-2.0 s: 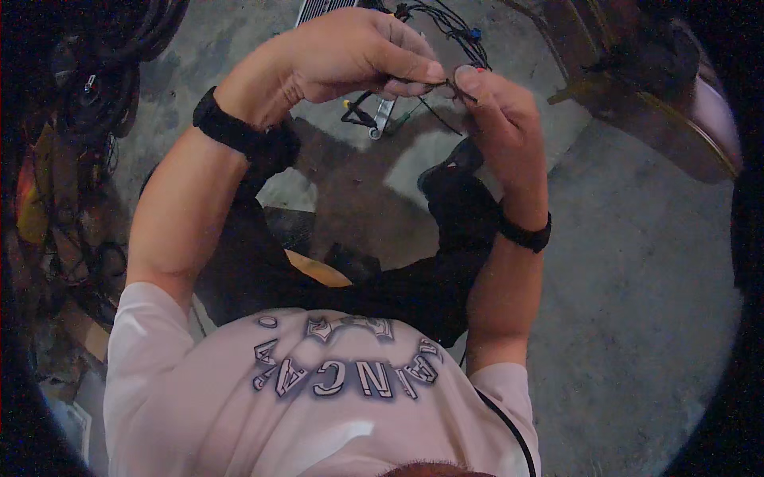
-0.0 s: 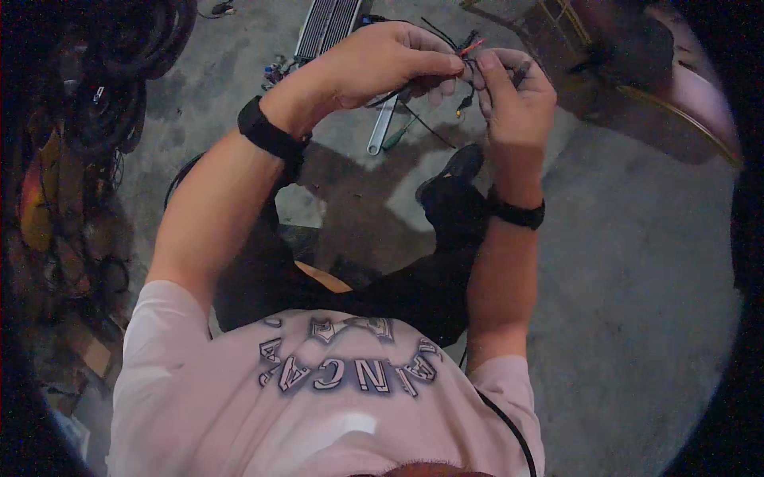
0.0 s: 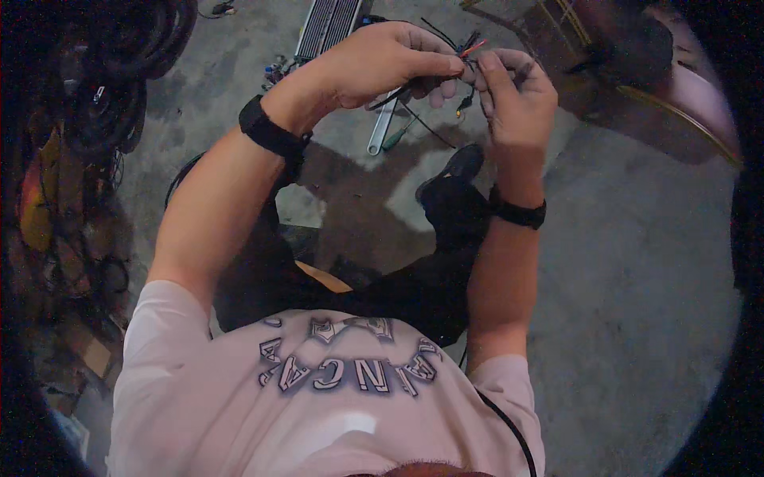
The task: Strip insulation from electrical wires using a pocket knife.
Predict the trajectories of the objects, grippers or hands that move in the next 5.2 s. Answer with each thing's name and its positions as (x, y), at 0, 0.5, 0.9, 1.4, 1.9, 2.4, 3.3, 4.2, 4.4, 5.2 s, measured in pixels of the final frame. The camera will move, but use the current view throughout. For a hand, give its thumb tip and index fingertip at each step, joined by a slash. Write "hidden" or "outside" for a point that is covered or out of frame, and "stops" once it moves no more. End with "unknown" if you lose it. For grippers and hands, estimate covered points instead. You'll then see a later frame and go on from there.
black cable with colored wire ends: (463, 60) (469, 56) (457, 59) (428, 63) (421, 48) (422, 38) (425, 42) (420, 37) (415, 46) (433, 69)
knife with black handle: (522, 74) (541, 69) (459, 83) (440, 81) (434, 72) (432, 63) (430, 77) (500, 32) (497, 32) (499, 54)
left hand: (463, 69)/(458, 85) (467, 59)/(470, 70) (443, 67)/(454, 66) (418, 66)/(429, 71) (408, 54)/(420, 59) (406, 45)/(420, 53) (403, 50)/(418, 56) (410, 41)/(412, 48) (404, 53)/(399, 53) (425, 79)/(419, 75)
right hand: (484, 55)/(483, 58) (505, 77)/(505, 77) (462, 104)/(465, 89) (429, 101)/(441, 102) (427, 85)/(434, 97) (423, 80)/(428, 86) (417, 89)/(428, 85) (458, 52)/(455, 49) (457, 55)/(451, 58) (467, 70)/(453, 61)

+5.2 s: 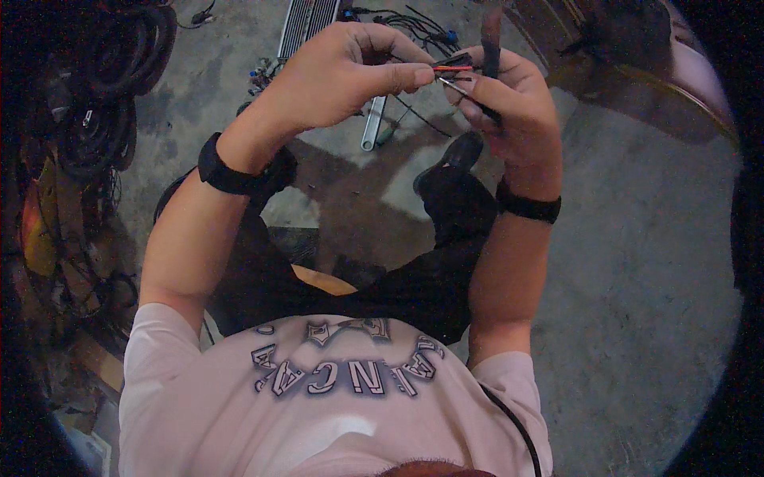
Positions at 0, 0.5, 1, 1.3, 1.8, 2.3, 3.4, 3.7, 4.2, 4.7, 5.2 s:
black cable with colored wire ends: (439, 72) (440, 69) (441, 67) (438, 50) (433, 31) (445, 38) (444, 40) (437, 42) (442, 39) (445, 64) (433, 70)
knife with black handle: (491, 57) (496, 53) (495, 54) (490, 42) (479, 39) (499, 58) (489, 48) (480, 50) (489, 54) (491, 68) (495, 78)
left hand: (435, 80)/(427, 76) (438, 79)/(427, 70) (436, 75)/(432, 69) (425, 49)/(435, 50) (424, 31)/(432, 39) (437, 34)/(446, 44) (435, 41)/(441, 43) (432, 40)/(433, 40) (432, 30)/(444, 39) (437, 61)/(429, 64) (426, 61)/(411, 63)
right hand: (466, 72)/(454, 64) (473, 79)/(453, 68) (466, 66)/(454, 69) (454, 57)/(438, 57) (443, 45)/(436, 52) (464, 52)/(454, 62) (449, 50)/(445, 55) (442, 54)/(436, 55) (453, 48)/(446, 47) (452, 71)/(445, 74) (455, 74)/(442, 81)

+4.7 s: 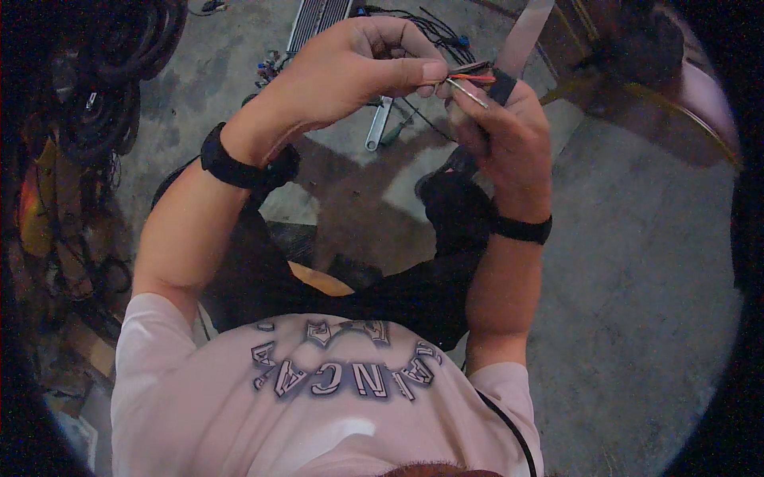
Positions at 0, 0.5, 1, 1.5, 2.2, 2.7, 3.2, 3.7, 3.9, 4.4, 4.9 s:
black cable with colored wire ends: (451, 75) (435, 84) (416, 122) (419, 102) (434, 85) (428, 88) (440, 94) (444, 97) (444, 92) (439, 77) (441, 76)
knife with black handle: (504, 81) (506, 97) (499, 141) (493, 124) (508, 96) (455, 142) (463, 127) (464, 113) (462, 105) (460, 105) (459, 94)
left hand: (442, 73)/(434, 74) (427, 73)/(412, 74) (402, 119)/(387, 111) (401, 103)/(399, 94) (419, 81)/(412, 89) (416, 83)/(417, 82) (428, 99)/(427, 87) (428, 101)/(427, 89) (427, 95)/(426, 84) (421, 80)/(421, 67) (424, 77)/(428, 64)
right hand: (459, 83)/(451, 85) (460, 91)/(445, 97) (452, 137)/(447, 148) (436, 108)/(435, 114) (462, 93)/(462, 89) (438, 159)/(421, 157) (467, 137)/(449, 142) (467, 122)/(450, 138) (467, 114)/(455, 129) (463, 113)/(452, 141) (462, 96)/(446, 120)

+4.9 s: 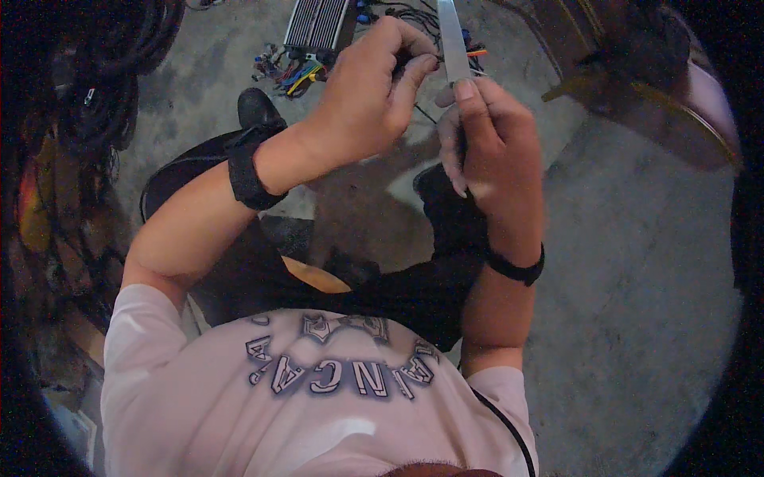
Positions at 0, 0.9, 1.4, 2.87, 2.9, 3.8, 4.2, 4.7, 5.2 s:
black cable with colored wire ends: (441, 60) (439, 44) (439, 46) (445, 72) (442, 72) (452, 54) (451, 70) (456, 68) (448, 62)
knife with black handle: (460, 79) (459, 74) (455, 58) (516, 64) (515, 64) (518, 62) (513, 78) (515, 67) (501, 63)
left hand: (422, 61)/(427, 48) (419, 45)/(420, 30) (420, 50)/(420, 36) (433, 53)/(426, 43) (430, 50)/(423, 40) (436, 55)/(438, 50) (440, 67)/(445, 69) (443, 70)/(443, 66) (439, 65)/(443, 65)
right hand: (463, 81)/(446, 106) (459, 79)/(448, 101) (461, 62)/(451, 102) (492, 65)/(482, 77) (492, 65)/(481, 77) (479, 71)/(481, 70) (474, 87)/(480, 83) (483, 60)/(484, 65) (470, 69)/(469, 72)

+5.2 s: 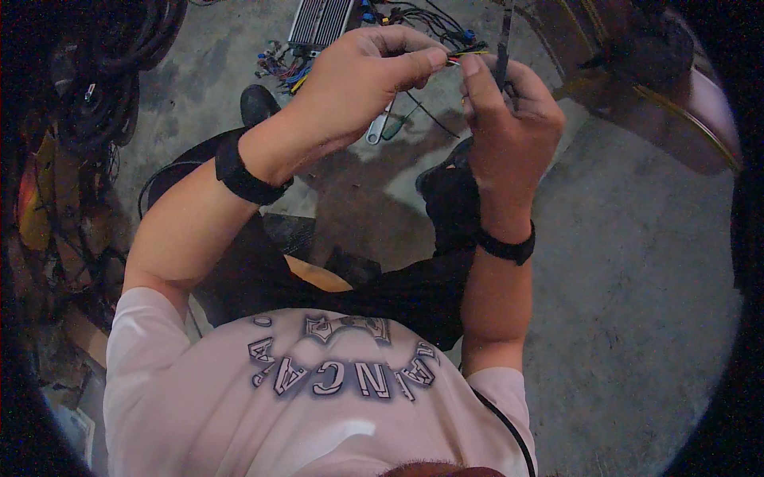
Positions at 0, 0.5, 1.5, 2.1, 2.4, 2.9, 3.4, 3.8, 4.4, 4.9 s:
black cable with colored wire ends: (450, 56) (452, 51) (465, 63) (443, 53) (437, 45) (450, 57) (452, 57) (450, 56) (457, 60) (450, 56)
knife with black handle: (503, 57) (500, 66) (522, 60) (481, 69) (495, 50) (510, 44) (511, 42) stops
left hand: (441, 58)/(445, 60) (439, 48)/(449, 52) (450, 63)/(450, 62) (436, 39)/(441, 51) (421, 31)/(431, 38) (439, 49)/(435, 48) (440, 46)/(441, 49) (433, 45)/(446, 50) (440, 50)/(449, 58) (432, 42)/(450, 51)
right hand: (472, 62)/(471, 66) (463, 59)/(477, 72) (489, 56)/(483, 63) (448, 73)/(470, 65) (445, 51)/(459, 49) (478, 47)/(469, 55) (480, 52)/(475, 53) (483, 54)/(474, 52) (489, 56)/(479, 59) (482, 56)/(473, 53)

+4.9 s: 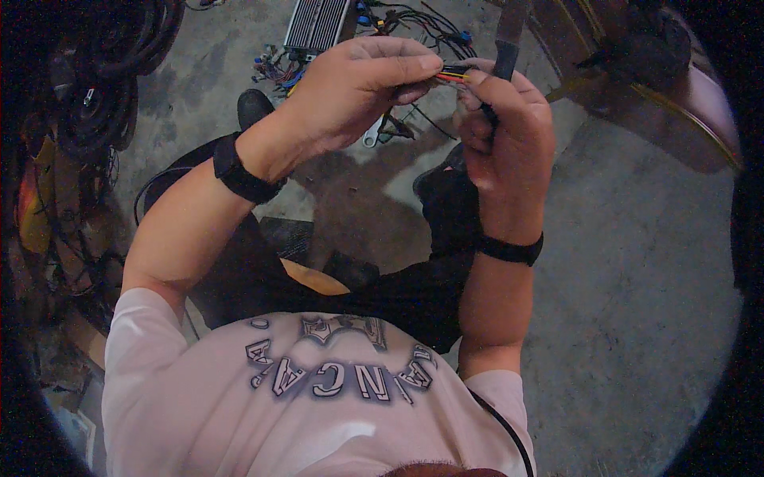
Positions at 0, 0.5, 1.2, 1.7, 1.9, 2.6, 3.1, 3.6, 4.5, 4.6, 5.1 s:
black cable with colored wire ends: (444, 73) (444, 83) (449, 90) (448, 90) (451, 91) (455, 87) (452, 82) (444, 74) (433, 87) (436, 82) (444, 78)
knife with black handle: (506, 52) (505, 64) (508, 72) (514, 72) (514, 73) (536, 85) (531, 92) (511, 89) (499, 75) (492, 67) (501, 61)
left hand: (426, 59)/(445, 66) (425, 68)/(444, 78) (435, 83)/(431, 93) (441, 80)/(433, 96) (442, 78)/(434, 97) (447, 91)/(454, 85) (444, 91)/(449, 79) (429, 68)/(446, 70) (422, 83)/(426, 90) (425, 87)/(431, 91) (433, 88)/(445, 82)
right hand: (476, 73)/(468, 68) (466, 87)/(461, 80) (479, 94)/(474, 91) (480, 93)/(471, 91) (480, 95)/(471, 88) (500, 91)/(494, 88) (483, 90)/(484, 94) (463, 90)/(473, 97) (469, 80)/(454, 80) (453, 78)/(446, 77) (464, 73)/(461, 82)

